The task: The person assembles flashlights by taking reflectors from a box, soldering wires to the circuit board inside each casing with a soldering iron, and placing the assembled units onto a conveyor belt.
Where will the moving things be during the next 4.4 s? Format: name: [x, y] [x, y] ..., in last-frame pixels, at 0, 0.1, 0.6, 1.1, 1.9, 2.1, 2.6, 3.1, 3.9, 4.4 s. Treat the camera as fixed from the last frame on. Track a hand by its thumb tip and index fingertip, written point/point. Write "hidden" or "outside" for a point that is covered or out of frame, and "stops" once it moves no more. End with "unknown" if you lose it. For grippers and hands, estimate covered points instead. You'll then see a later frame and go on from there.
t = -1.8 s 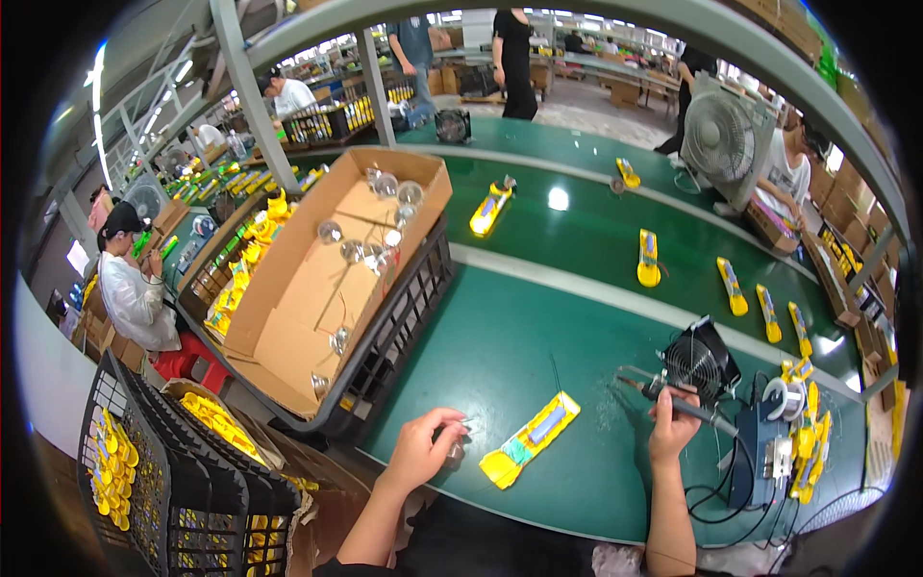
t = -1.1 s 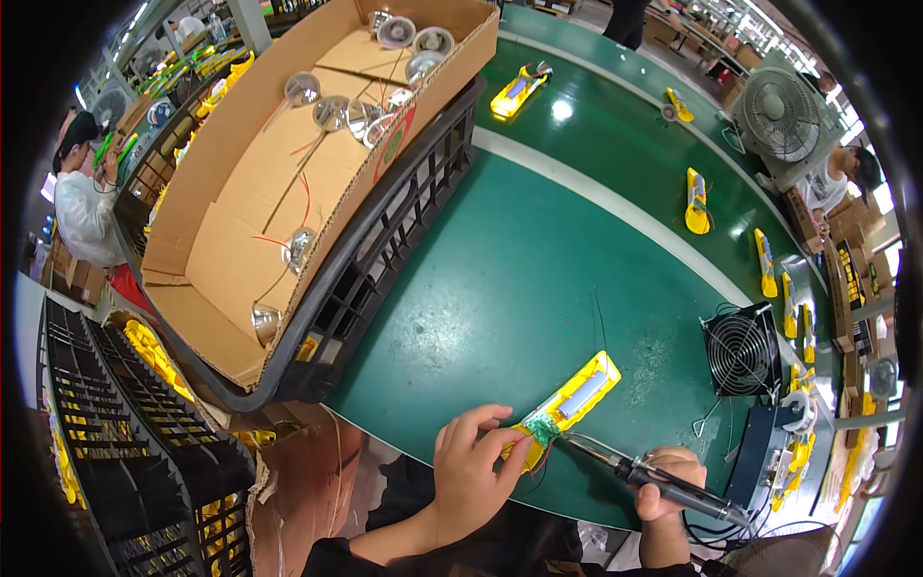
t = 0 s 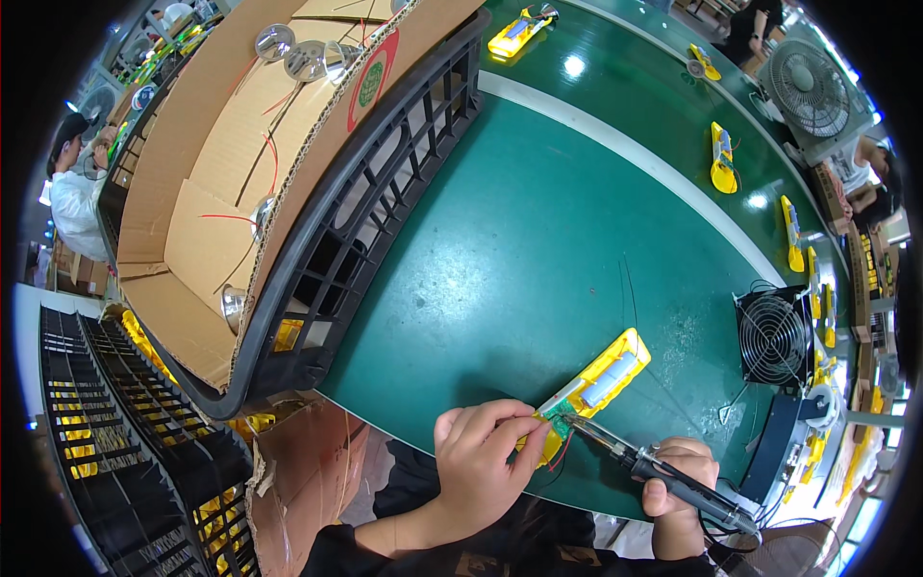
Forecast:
soldering iron: [666, 477] [666, 476] [664, 479] [666, 480] [706, 492] [706, 494] [704, 491] [692, 485] [666, 472] [666, 472]
silver reflector with wires: hidden hidden hidden hidden [514, 455] [510, 453] [501, 450] [493, 446] stops
left hand: [536, 429]/[533, 427] [537, 430]/[533, 426] [535, 429]/[532, 427] [535, 429]/[532, 426] [522, 451]/[534, 444] [512, 449]/[521, 445] [519, 441]/[519, 437] [535, 446]/[536, 441] [530, 449]/[531, 440] [527, 447]/[531, 439]
right hand: [649, 484]/[647, 472] [650, 482]/[648, 471] [646, 488]/[657, 468] [648, 486]/[659, 469] [704, 498]/[687, 491] [702, 500]/[685, 493] [694, 502]/[706, 480] [685, 499]/[681, 482] [648, 482]/[653, 471] [645, 482]/[662, 463]

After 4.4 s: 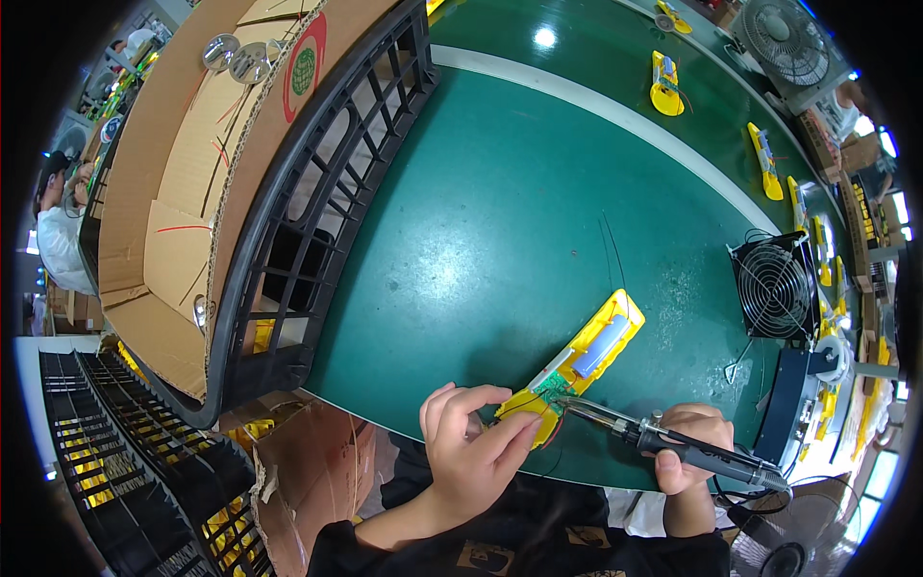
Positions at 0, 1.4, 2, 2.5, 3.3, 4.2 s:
soldering iron: [672, 441] [695, 444] [704, 450] [685, 433] [705, 429] [694, 423]
yellow flashlight casing: [574, 365] [576, 366] [570, 318] [533, 17] outside outside
yellow flashlight casing: [665, 84] [665, 84] [665, 84] [665, 84] [619, 175] [585, 238]
silver reflector with wires: [476, 424] [478, 429] [534, 417] [507, 168] [470, 3] [470, 3]
left hand: [524, 425]/[527, 417] [524, 420]/[522, 414] [519, 378]/[508, 327] [525, 39]/[506, 15] [568, 181]/[545, 184] [343, 41]/outside
right hand: [651, 453]/[668, 431] [692, 457]/[678, 446] [704, 452]/[709, 438] [684, 437]/[685, 431] [703, 417]/[703, 414] [689, 412]/[694, 409]

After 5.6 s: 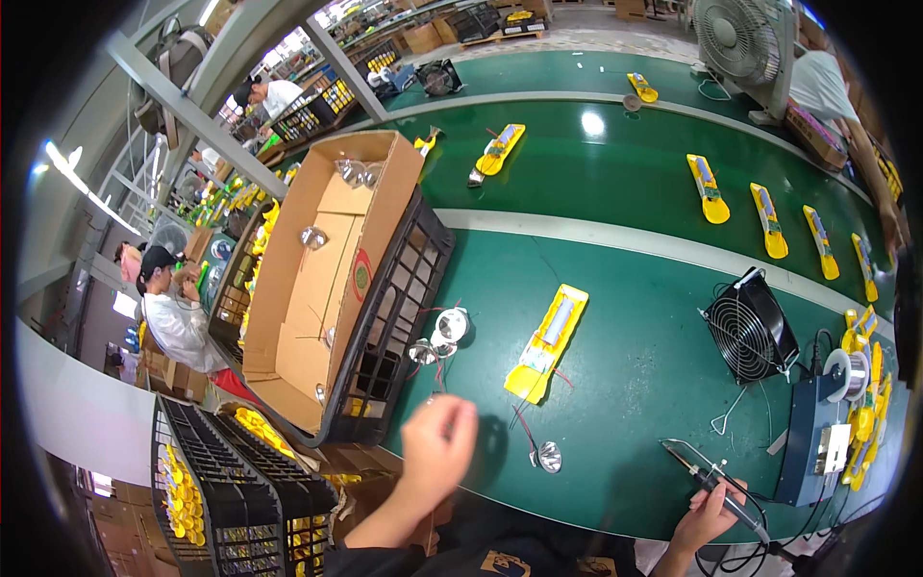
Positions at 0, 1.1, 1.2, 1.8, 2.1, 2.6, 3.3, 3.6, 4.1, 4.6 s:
soldering iron: [714, 486] [676, 424] [646, 399] [614, 404] [614, 406] [615, 408] [615, 406] [615, 405] [611, 406] [650, 430]
left hand: [478, 407]/[468, 409] [513, 378]/[507, 379] [516, 384]/[507, 385] [521, 399]/[512, 400] [524, 401]/[514, 401] [525, 399]/[516, 399] [527, 402]/[516, 400] [528, 401]/[517, 399] [525, 399]/[514, 398] [523, 402]/[518, 385]
right hand: [722, 484]/[719, 482] [673, 424]/[689, 412] [641, 399]/[659, 390] [605, 403]/[631, 402] [605, 406]/[633, 405] [604, 411]/[632, 406] [607, 407]/[634, 406] [606, 405]/[634, 405] [606, 406]/[633, 405] [650, 434]/[678, 428]

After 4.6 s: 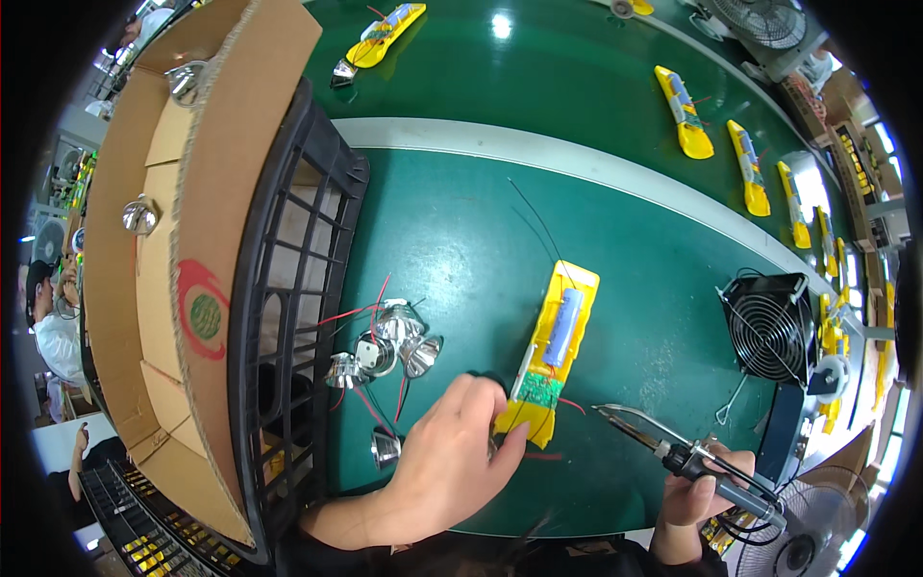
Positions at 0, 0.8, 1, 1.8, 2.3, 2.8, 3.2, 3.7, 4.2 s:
soldering iron: [692, 466] [697, 503] [696, 493] [651, 492] [647, 492] [646, 493] [661, 493] [679, 497] [689, 482]
yellow flashlight casing: [551, 352] [558, 421] [556, 415] [562, 412] [561, 411] [560, 412] [561, 410] [555, 421] [534, 201]
left hand: [512, 426]/[503, 406] [500, 506]/[512, 492] [502, 500]/[509, 488] [515, 466]/[512, 465] [513, 466]/[508, 467] [516, 467]/[511, 465] [512, 465]/[509, 462] [506, 474]/[499, 469] [531, 270]/[502, 244]
right hand: [706, 486]/[714, 454] [703, 511]/[707, 492] [698, 499]/[708, 484] [645, 495]/[630, 496] [641, 492]/[628, 495] [637, 495]/[630, 494] [658, 498]/[646, 492] [683, 501]/[690, 482] [698, 484]/[698, 476]

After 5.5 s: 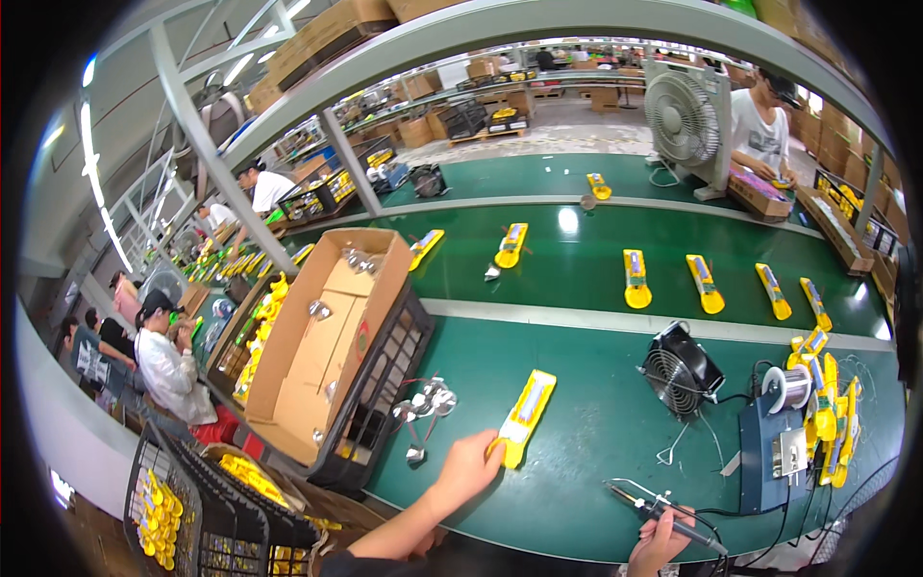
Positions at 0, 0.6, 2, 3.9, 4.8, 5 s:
soldering iron: [663, 515] [665, 501] [683, 513] [564, 531] [620, 539] [627, 537]
yellow flashlight casing: [524, 418] [503, 453] [515, 473] stops
left hand: [507, 443]/[499, 435] [512, 497]/[508, 491] [438, 457]/[439, 461] [484, 501]/[480, 503] [480, 503]/[478, 500] [484, 509]/[483, 499]
right hand: [665, 512]/[669, 510] [679, 502]/[677, 506] [692, 508]/[690, 507] [548, 530]/[556, 540] [619, 537]/[638, 536] [630, 535]/[641, 533]

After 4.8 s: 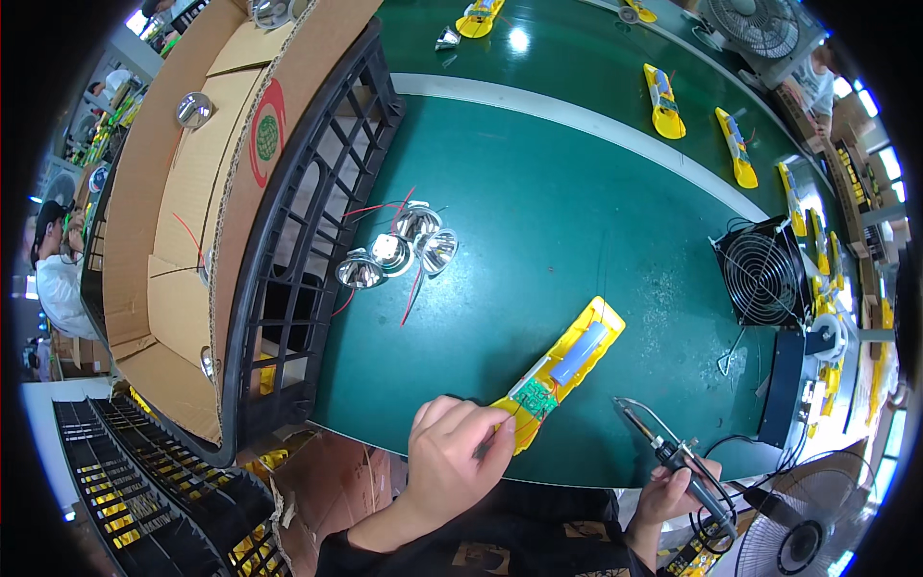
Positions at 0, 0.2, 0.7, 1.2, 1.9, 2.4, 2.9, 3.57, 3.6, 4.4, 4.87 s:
soldering iron: [678, 464] [683, 461] [658, 470] [636, 467] [636, 467] [657, 469] [681, 457] [656, 428] [657, 428] [669, 433] [694, 434]
yellow flashlight casing: [560, 372] [558, 371] [560, 372] [560, 373] [560, 371] [555, 371] [558, 331] [554, 35] [570, 34] [556, 31] [556, 31]
yellow flashlight casing: [663, 101] [663, 101] [663, 101] [663, 101] [663, 101] [663, 101] [663, 101] [663, 101] [663, 101] [656, 133] [594, 389]
silver reflector with wires: hidden hidden hidden hidden hidden hidden [501, 424] [524, 217] [524, 208] [529, 63] [529, 63]
left hand: [501, 421]/[501, 420] [510, 431]/[510, 419] [508, 431]/[506, 423] [512, 429]/[507, 425] [513, 429]/[510, 424] [510, 428]/[507, 424] [522, 407]/[501, 384] [546, 63]/[528, 44] [558, 61]/[543, 40] [582, 136]/[568, 136] [511, 388]/[496, 361]
right hand: [688, 470]/[691, 459] [692, 463]/[693, 454] [672, 482]/[671, 463] [640, 470]/[635, 462] [639, 469]/[615, 474] [663, 482]/[667, 462] [685, 460]/[688, 449] [673, 454]/[668, 446] [672, 455]/[667, 447] [670, 426]/[670, 425] [697, 428]/[698, 425]

